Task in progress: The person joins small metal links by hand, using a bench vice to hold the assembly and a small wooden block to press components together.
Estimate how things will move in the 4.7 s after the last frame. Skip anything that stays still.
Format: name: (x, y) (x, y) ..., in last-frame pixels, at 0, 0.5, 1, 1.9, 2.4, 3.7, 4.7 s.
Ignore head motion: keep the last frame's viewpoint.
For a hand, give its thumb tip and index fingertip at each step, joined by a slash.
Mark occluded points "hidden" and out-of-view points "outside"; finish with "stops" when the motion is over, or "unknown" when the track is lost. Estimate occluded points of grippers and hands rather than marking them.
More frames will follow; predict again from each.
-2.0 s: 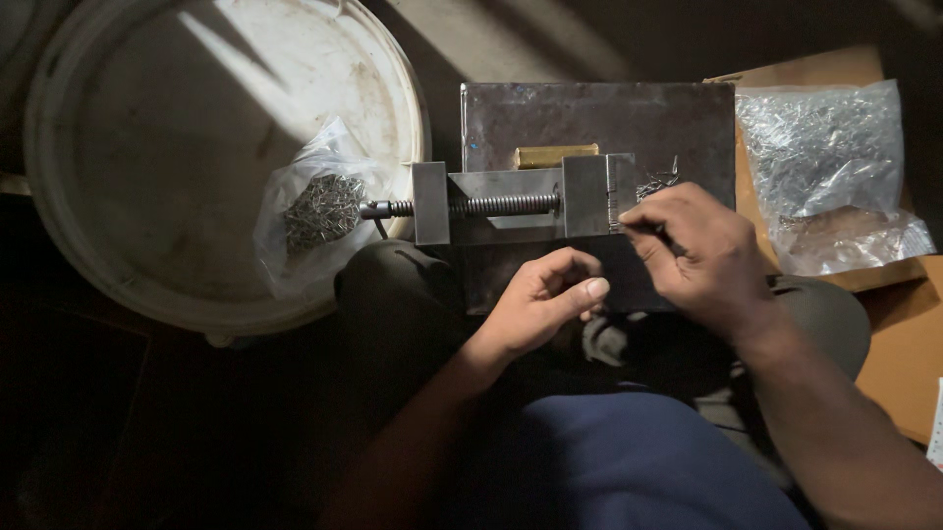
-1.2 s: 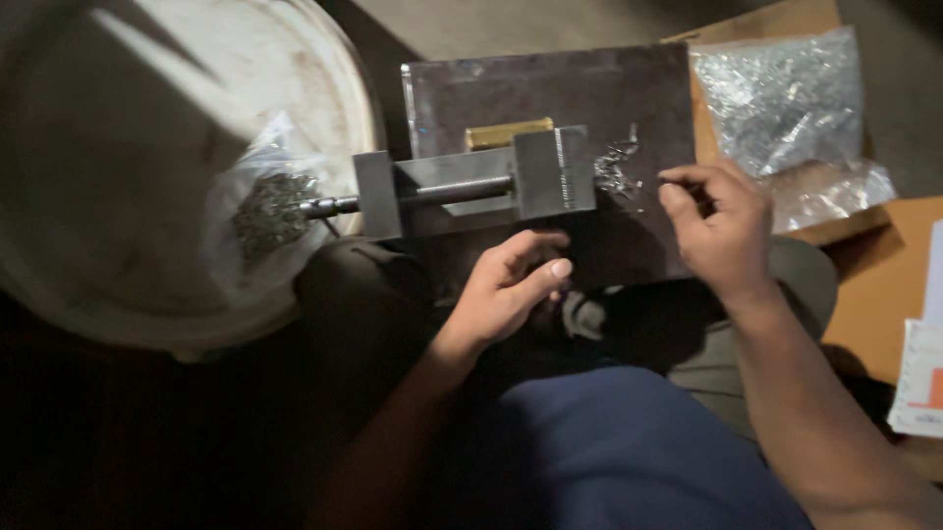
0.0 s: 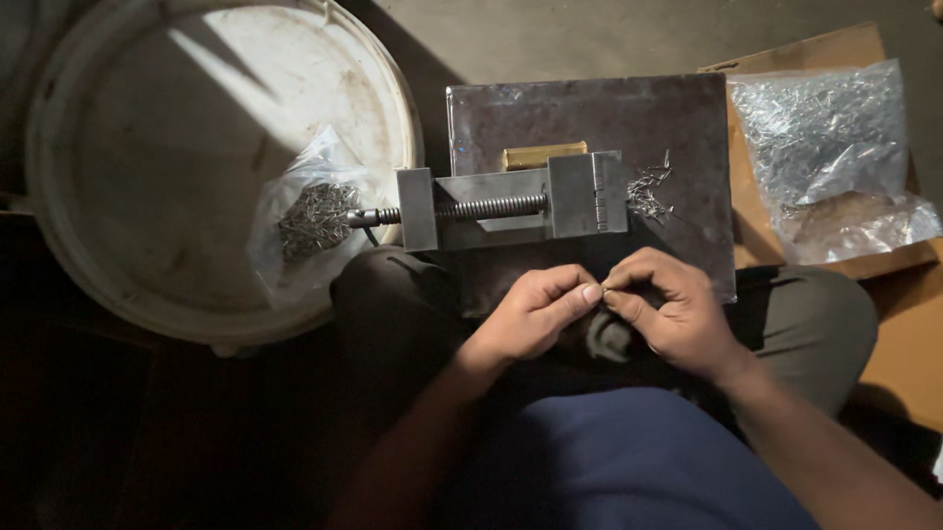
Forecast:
small metal link pin: (603, 290) (602, 223) hidden hidden hidden hidden hidden
small metal link pin: hidden hidden hidden hidden (654, 225) (601, 289) (599, 227)
left hand: (593, 291)/(599, 307) (593, 292)/(597, 271) (595, 297)/(596, 268) (592, 294)/(596, 280) (590, 295)/(592, 284) (594, 295)/(599, 304) (591, 287)/(595, 284)
right hand: (611, 297)/(614, 287) (619, 225)/(622, 217) (610, 225)/(612, 212) (682, 229)/(682, 215) (638, 246)/(654, 247) (611, 299)/(606, 288) (615, 231)/(618, 224)

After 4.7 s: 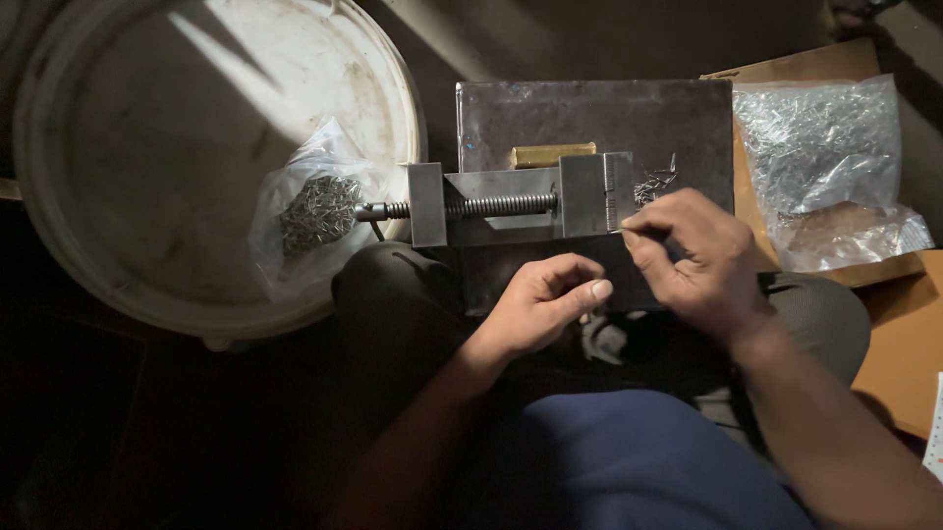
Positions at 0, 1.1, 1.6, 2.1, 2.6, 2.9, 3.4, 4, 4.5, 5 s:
small metal link pin: hidden hidden hidden hidden (673, 217) (625, 271) (613, 289) (615, 292) (615, 228) hidden
left hand: (604, 289)/(607, 287) (605, 296)/(607, 283) (601, 295)/(604, 258) (599, 297)/(604, 274) (599, 298)/(604, 276) (612, 307)/(617, 282) (610, 304)/(610, 312) (611, 307)/(614, 315) (612, 304)/(613, 287) (611, 303)/(612, 265)
right hand: (633, 234)/(635, 227) (616, 236)/(618, 220) (702, 208)/(700, 201) (690, 217)/(692, 203) (682, 222)/(684, 215) (634, 279)/(634, 268) (632, 292)/(627, 278) (625, 293)/(625, 282) (622, 236)/(630, 221) (625, 229)/(630, 214)

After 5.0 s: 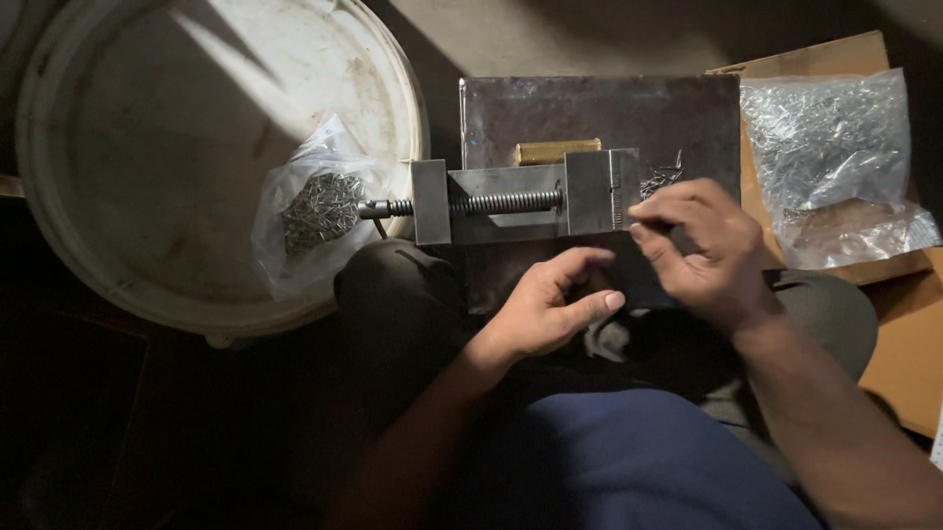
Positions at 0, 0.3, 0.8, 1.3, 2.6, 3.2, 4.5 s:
steel bench vice with screw handle: (519, 199) (519, 199) (519, 199) (512, 203) (529, 203) (519, 198) (521, 162)
left hand: (617, 301)/(618, 263) (610, 305)/(611, 250) (453, 264)/(433, 249) (394, 161)/(408, 168) (397, 220)/(372, 201) (411, 154)/(400, 155) (425, 119)/(409, 124)
right hand: (632, 227)/(637, 212) (718, 209)/(722, 202) (712, 226)/(715, 216) (741, 241)/(748, 235) (735, 239)/(741, 236) (703, 230)/(726, 187) (546, 198)/(532, 127)

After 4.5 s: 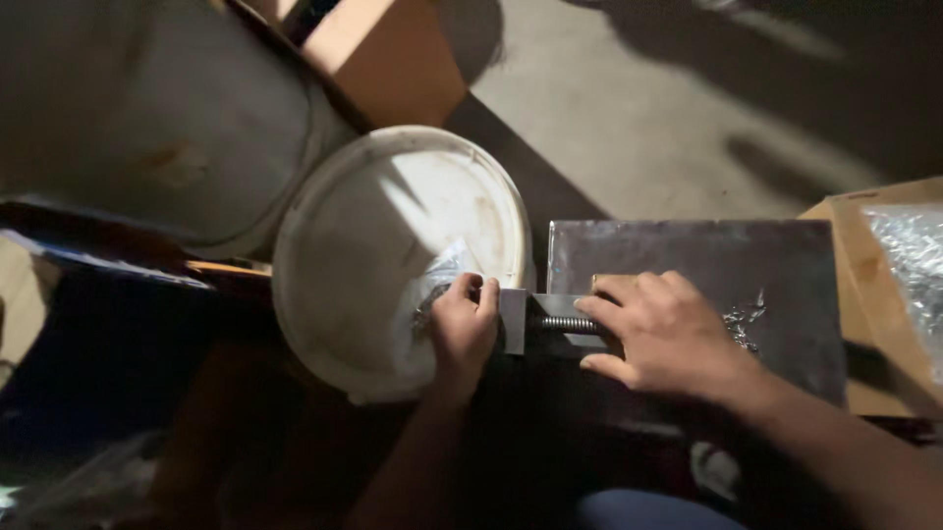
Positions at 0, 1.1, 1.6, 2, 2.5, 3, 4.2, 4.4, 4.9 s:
small golden rectangular block: hidden (746, 296) (706, 322) (703, 325) hidden hidden hidden hidden hidden
steel bench vice with screw handle: (578, 322) (591, 361) stops
left hand: (494, 281)/(484, 281) (643, 437)/(587, 355) (636, 402)/(640, 326) (630, 391)/(642, 322) (629, 398)/(640, 318) (631, 403)/(645, 315) (630, 412)/(645, 335) (632, 412)/(645, 331) (631, 413)/(649, 326)
right hand: (592, 368)/(581, 300) (749, 245)/(759, 246) (774, 290)/(753, 343) (729, 286)/(715, 319) (700, 339)/(691, 365) (732, 360)/(710, 382) (742, 419)/(731, 443) (770, 432)/(745, 448) (724, 418)/(716, 439)

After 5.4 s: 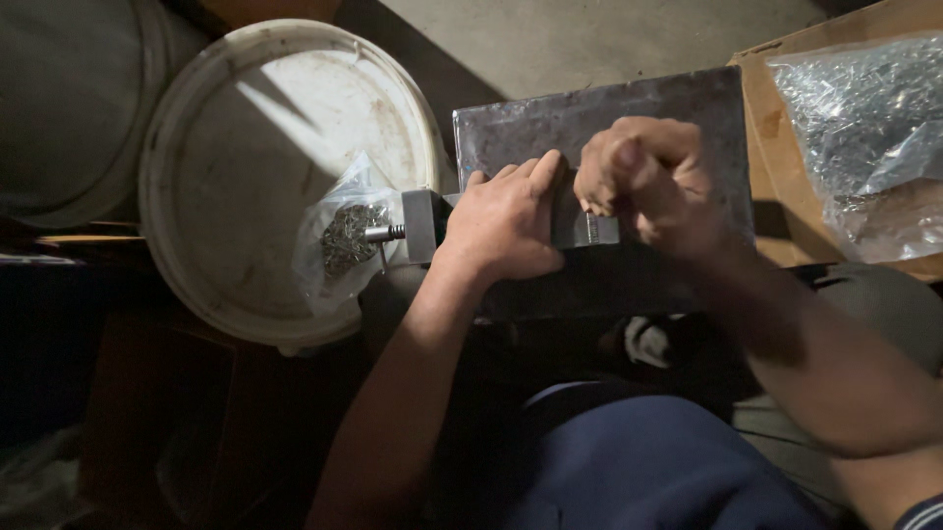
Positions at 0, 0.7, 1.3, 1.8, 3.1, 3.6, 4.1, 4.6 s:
small golden rectangular block: hidden hidden (515, 129) hidden (532, 168) (532, 168) (532, 168) hidden
steel bench vice with screw handle: (508, 216) (508, 216) (508, 216) (508, 216) (499, 226) (557, 227) (546, 227) (509, 222)
left hand: (547, 254)/(553, 169) (550, 261)/(551, 167) (552, 261)/(544, 165) (562, 267)/(559, 167) (402, 280)/(379, 264) (602, 242)/(592, 165) (599, 215)/(561, 128) (566, 289)/(526, 239)
right hand: (617, 157)/(613, 209) (597, 81)/(599, 121) (507, 161)/(486, 130) (536, 152)/(513, 130) (586, 269)/(616, 154) (618, 257)/(627, 150) (590, 256)/(624, 153) (525, 178)/(521, 130)

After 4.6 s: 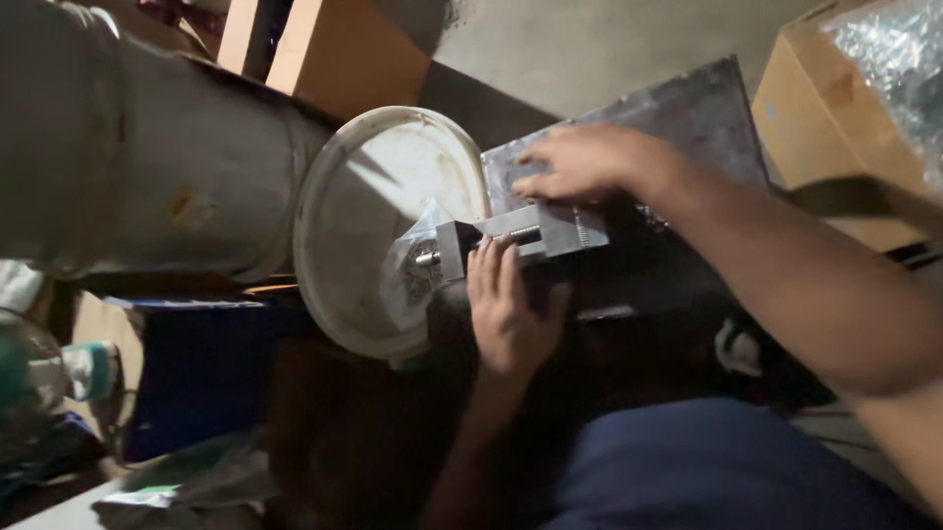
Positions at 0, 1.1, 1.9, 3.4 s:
small golden rectangular block: hidden (574, 108) hidden (549, 128)
left hand: (560, 287)/(512, 247) (569, 259)/(534, 181) (551, 251)/(537, 191) (544, 277)/(532, 205)
right hand: (518, 196)/(517, 156) (544, 30)/(551, 20) (553, 168)/(536, 155) (491, 121)/(503, 96)

